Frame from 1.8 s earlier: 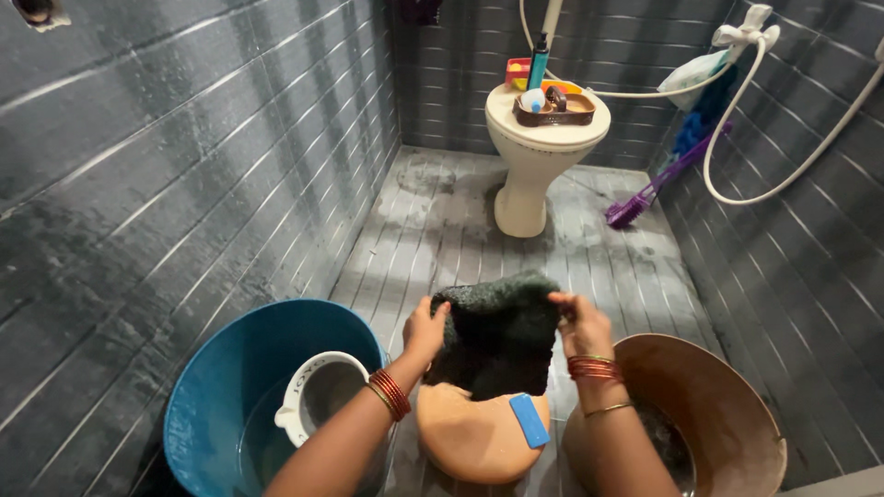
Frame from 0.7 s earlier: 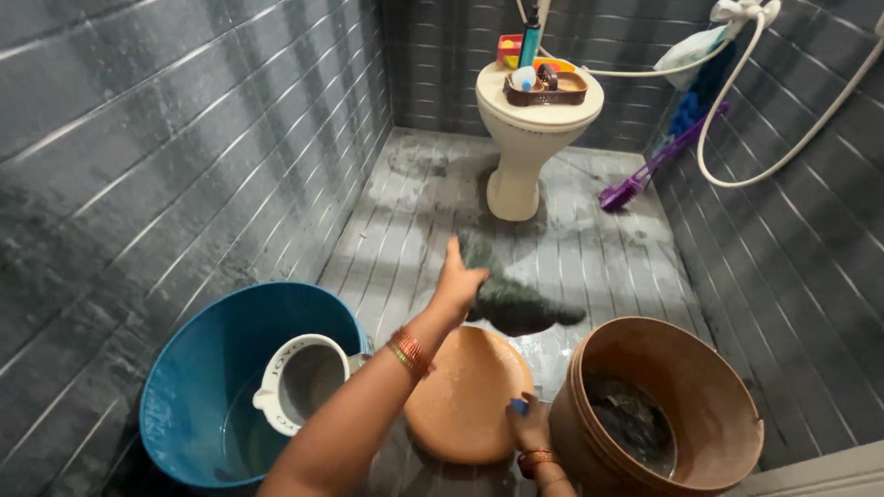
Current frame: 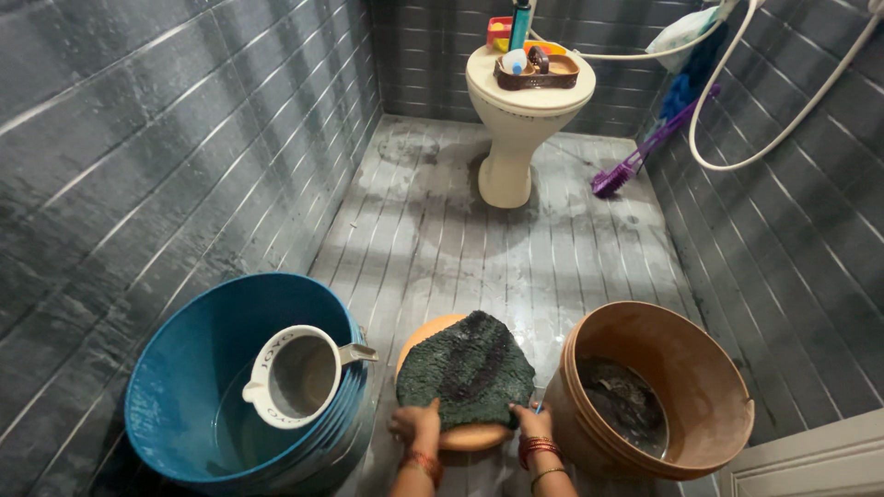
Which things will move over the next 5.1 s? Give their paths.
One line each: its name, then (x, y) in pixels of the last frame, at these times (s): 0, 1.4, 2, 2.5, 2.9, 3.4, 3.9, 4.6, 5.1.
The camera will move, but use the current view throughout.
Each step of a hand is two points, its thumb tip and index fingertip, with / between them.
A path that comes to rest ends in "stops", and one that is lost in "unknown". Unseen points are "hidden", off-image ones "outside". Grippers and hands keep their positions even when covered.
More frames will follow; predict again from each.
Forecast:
dark green cloth: (467, 370) (459, 386) (476, 383) (474, 374) (510, 275) (475, 369) (481, 375) (468, 381) (467, 381)
blue soap bar: (535, 409) (523, 364) (553, 357) (529, 377) (592, 272) (546, 383) (454, 381) (455, 368) (436, 369)
left hand: (439, 396)/(392, 412) (431, 392)/(385, 384) (446, 398)/(405, 376) (448, 371)/(445, 366) (453, 239)/(449, 231) (420, 384)/(424, 368) (465, 418)/(435, 370) (463, 441)/(417, 376) (461, 443)/(418, 377)
right hand: (501, 380)/(530, 375) (529, 373)/(528, 358) (565, 357)/(563, 347) (505, 372)/(531, 359) (572, 266)/(588, 265) (523, 383)/(527, 380) (444, 393)/(444, 362) (448, 374)/(461, 339) (423, 378)/(420, 343)

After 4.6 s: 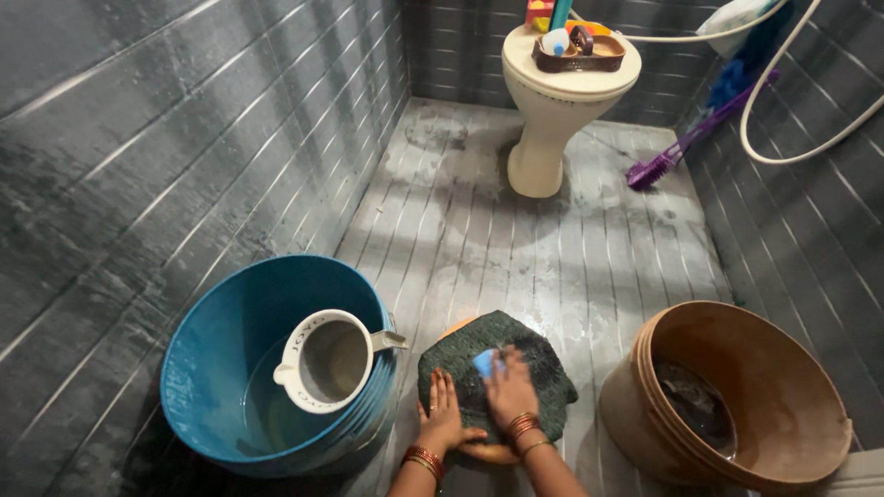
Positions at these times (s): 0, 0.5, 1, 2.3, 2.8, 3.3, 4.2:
blue soap bar: (488, 363) (468, 363) (480, 330) (502, 382) (512, 382) (512, 382) (452, 356)
left hand: (491, 436)/(444, 368) (488, 438)/(445, 368) (488, 432)/(443, 367) (501, 459)/(493, 414) (493, 392)/(489, 395) (487, 431)/(480, 420) (486, 443)/(439, 373)
right hand: (480, 368)/(493, 333) (453, 370)/(451, 334) (473, 344)/(463, 318) (493, 387)/(494, 358) (498, 380)/(503, 346) (494, 384)/(493, 349) (457, 364)/(453, 339)

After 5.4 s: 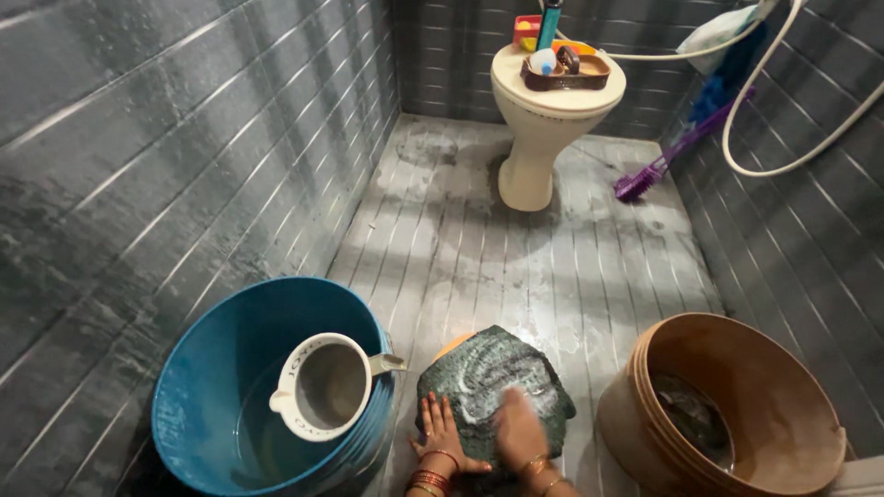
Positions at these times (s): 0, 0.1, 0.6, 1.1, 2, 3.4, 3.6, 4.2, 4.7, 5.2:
blue soap bar: hidden hidden (467, 402) (465, 402) hidden (521, 399) (515, 401) (550, 384) (526, 370) (503, 357)
left hand: (489, 471)/(440, 397) (490, 470)/(442, 396) (491, 475)/(441, 398) (513, 411)/(500, 383) (503, 412)/(493, 384) (457, 424)/(421, 431) (443, 427)/(407, 428) (494, 455)/(446, 387) (489, 452)/(447, 385) (459, 422)/(449, 384)
right hand: (499, 399)/(502, 377) (472, 441)/(466, 410) (459, 403)/(462, 371) (514, 387)/(523, 360) (519, 392)/(525, 364) (507, 393)/(528, 369) (504, 394)/(525, 366) (536, 377)/(560, 360) (490, 345)/(504, 324) (442, 339)/(444, 315)

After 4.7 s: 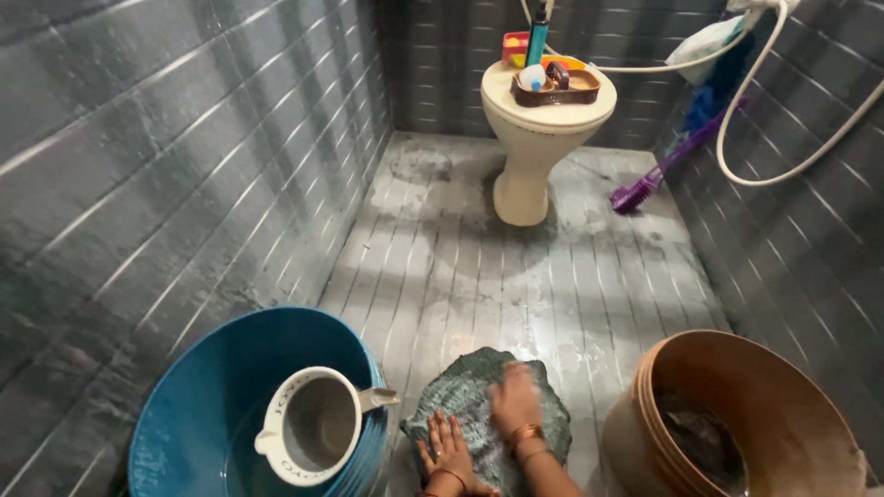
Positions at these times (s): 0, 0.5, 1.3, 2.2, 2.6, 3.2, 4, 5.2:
dark green cloth: (486, 418) (492, 417) (492, 425) (488, 425) (485, 434) (489, 428) (462, 458) (518, 429)
blue soap bar: (529, 402) (505, 388) (505, 388) (505, 388) (505, 388) (512, 376) (495, 465) (614, 463)
left hand: (492, 487)/(448, 415) (461, 454)/(449, 413) (496, 493)/(448, 415) (488, 494)/(437, 412) outside/(436, 414) outside/(446, 414) (494, 417)/(446, 404) (485, 423)/(476, 390)
right hand: (491, 374)/(505, 351) (440, 370)/(442, 344) (496, 445)/(544, 424) (432, 416)/(434, 376) (523, 454)/(520, 414) (503, 373)/(517, 353) (493, 460)/(488, 414) (595, 430)/(585, 421)

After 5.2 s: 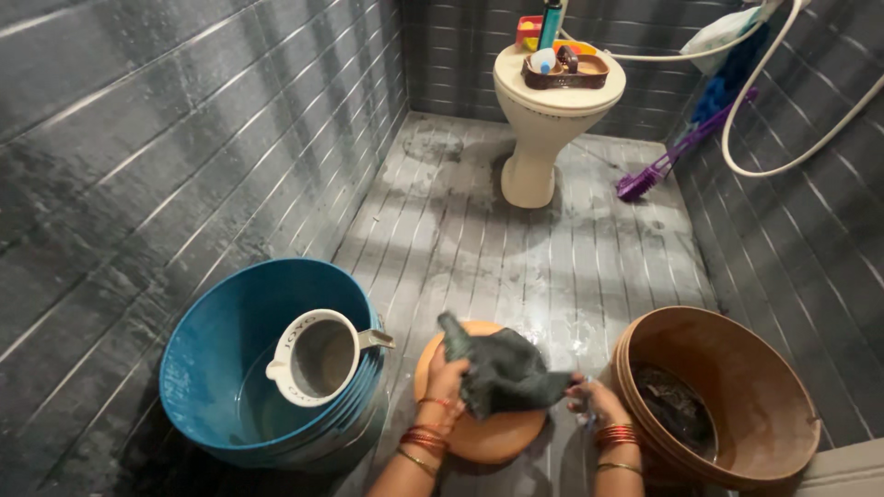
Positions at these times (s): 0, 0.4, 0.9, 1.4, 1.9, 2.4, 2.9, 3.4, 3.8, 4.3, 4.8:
dark green cloth: (500, 370) (483, 378) (475, 378) (474, 375) (490, 370) (484, 382) (487, 375) (505, 289) (494, 367) (492, 373) (491, 366)
blue soap bar: (586, 405) (517, 367) (458, 380) (458, 380) (441, 387) (581, 425) (575, 444) stops
left hand: (470, 360)/(464, 333) (455, 393)/(428, 352) (464, 422)/(421, 367) (463, 420)/(418, 364) (457, 420)/(420, 367) (467, 422)/(417, 366) (437, 380)/(415, 358) (470, 267)/(463, 240) (469, 385)/(451, 355) (463, 425)/(422, 362) (455, 410)/(425, 363)
right hand: (570, 375)/(563, 369) (498, 372)/(522, 335) (511, 337)/(532, 318) (489, 350)/(499, 323) (434, 399)/(444, 364) (572, 410)/(586, 422) (565, 392)/(552, 424) (556, 294)/(559, 296) (546, 379)/(548, 383) (443, 406)/(446, 370) (427, 380)/(425, 349)

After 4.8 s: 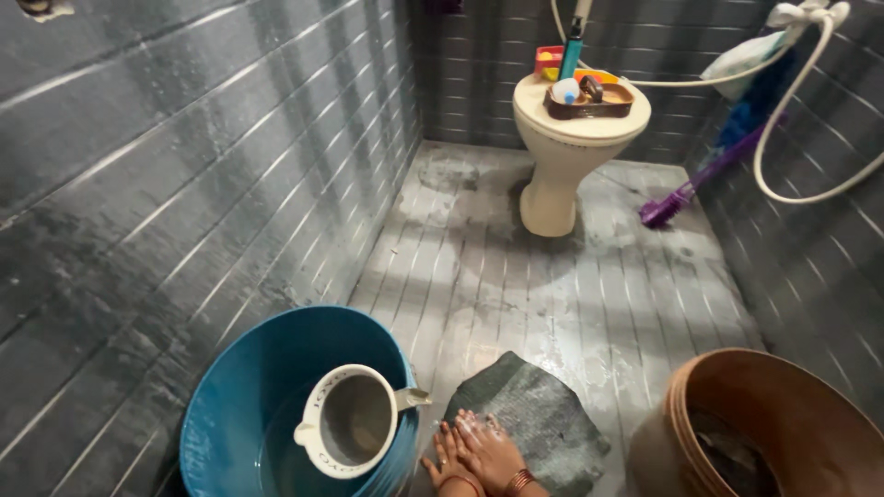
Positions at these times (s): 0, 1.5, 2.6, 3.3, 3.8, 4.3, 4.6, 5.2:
dark green cloth: (528, 425) (514, 432) (517, 439) (517, 443) (520, 446) (523, 428) (514, 431) (518, 454)
left hand: (488, 473)/(453, 419) (563, 463)/(550, 412) (491, 453)/(467, 423) (530, 475)/(495, 429) (466, 492)/(495, 429) outside/(453, 429) (466, 457)/(456, 405) outside/(449, 432)
right hand: (461, 444)/(457, 408) (540, 425)/(568, 396) (546, 432)/(570, 403) (547, 441)/(572, 412) (465, 473)/(463, 437) (447, 416)/(453, 380) (504, 386)/(512, 365) outside/(506, 451)

